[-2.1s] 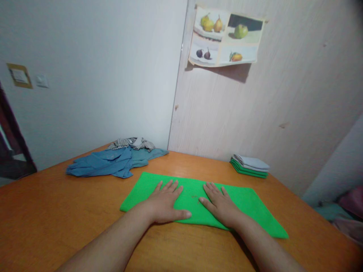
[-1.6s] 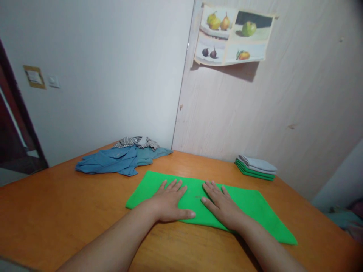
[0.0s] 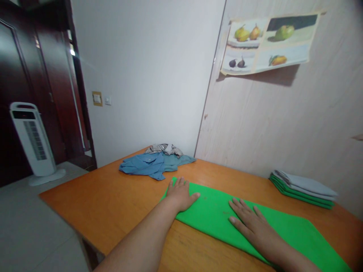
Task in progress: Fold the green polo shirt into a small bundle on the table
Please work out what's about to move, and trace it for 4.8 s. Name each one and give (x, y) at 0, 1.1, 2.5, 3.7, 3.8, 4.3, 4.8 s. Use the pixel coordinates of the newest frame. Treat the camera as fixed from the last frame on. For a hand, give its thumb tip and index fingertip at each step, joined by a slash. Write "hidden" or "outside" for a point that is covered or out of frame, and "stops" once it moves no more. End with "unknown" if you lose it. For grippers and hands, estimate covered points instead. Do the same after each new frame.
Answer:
left hand: (201, 195)/(188, 182) (198, 192)/(186, 181) (209, 206)/(199, 189) (227, 213)/(219, 195) (234, 214)/(227, 197) (236, 216)/(228, 200) (239, 217)/(228, 200)

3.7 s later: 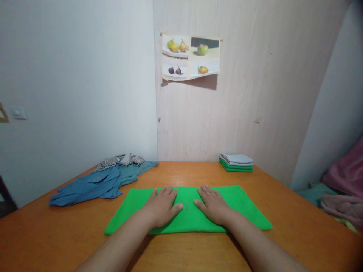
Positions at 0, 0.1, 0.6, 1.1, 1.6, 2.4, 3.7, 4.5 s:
left hand: (184, 206)/(179, 192) (189, 203)/(185, 190) (192, 205)/(187, 193) stops

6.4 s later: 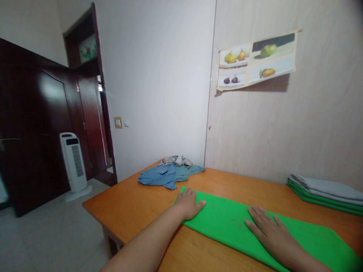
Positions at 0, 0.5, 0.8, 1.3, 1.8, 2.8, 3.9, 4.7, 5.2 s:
left hand: (206, 201)/(195, 192) (202, 200)/(191, 191) (199, 201)/(189, 192) (214, 218)/(205, 200) (233, 223)/(221, 201) (262, 248)/(248, 218) unknown
right hand: (248, 227)/(247, 212) (246, 226)/(247, 211) (246, 225)/(247, 210) (246, 223)/(248, 210) (245, 221)/(248, 209) (246, 219)/(248, 208) (245, 219)/(252, 210) (275, 231)/(284, 219) (298, 242)/(316, 236)

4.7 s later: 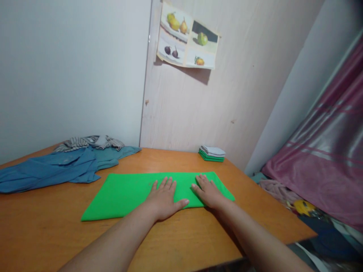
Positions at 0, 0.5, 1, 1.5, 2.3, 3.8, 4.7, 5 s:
right hand: (192, 186)/(196, 176) (202, 187)/(208, 180) (203, 181)/(210, 175) (200, 178)/(206, 173) (184, 180)/(190, 173) (177, 184)/(181, 174) (173, 187)/(174, 177) (173, 187)/(173, 178)

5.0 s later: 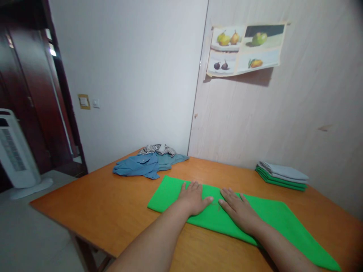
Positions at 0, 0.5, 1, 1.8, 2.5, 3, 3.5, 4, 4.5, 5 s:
green polo shirt: (219, 211) (219, 211) (219, 211) (221, 209) (221, 209) (221, 210) (226, 211) (240, 214) stops
left hand: (214, 198)/(203, 186) (197, 192)/(185, 182) (188, 190)/(177, 182) (164, 175)/(163, 181) unknown

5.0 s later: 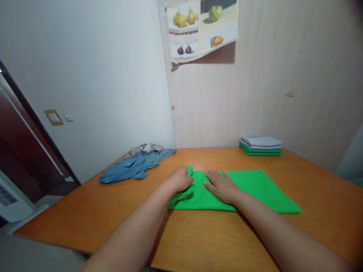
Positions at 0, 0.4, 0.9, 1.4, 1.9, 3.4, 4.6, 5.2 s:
left hand: (191, 181)/(189, 180) (191, 180)/(190, 180) (195, 183)/(194, 182) (183, 168)/(186, 170) (190, 181)/(193, 176) (191, 180)/(195, 178) (184, 176)/(185, 173) (192, 183)/(196, 179)

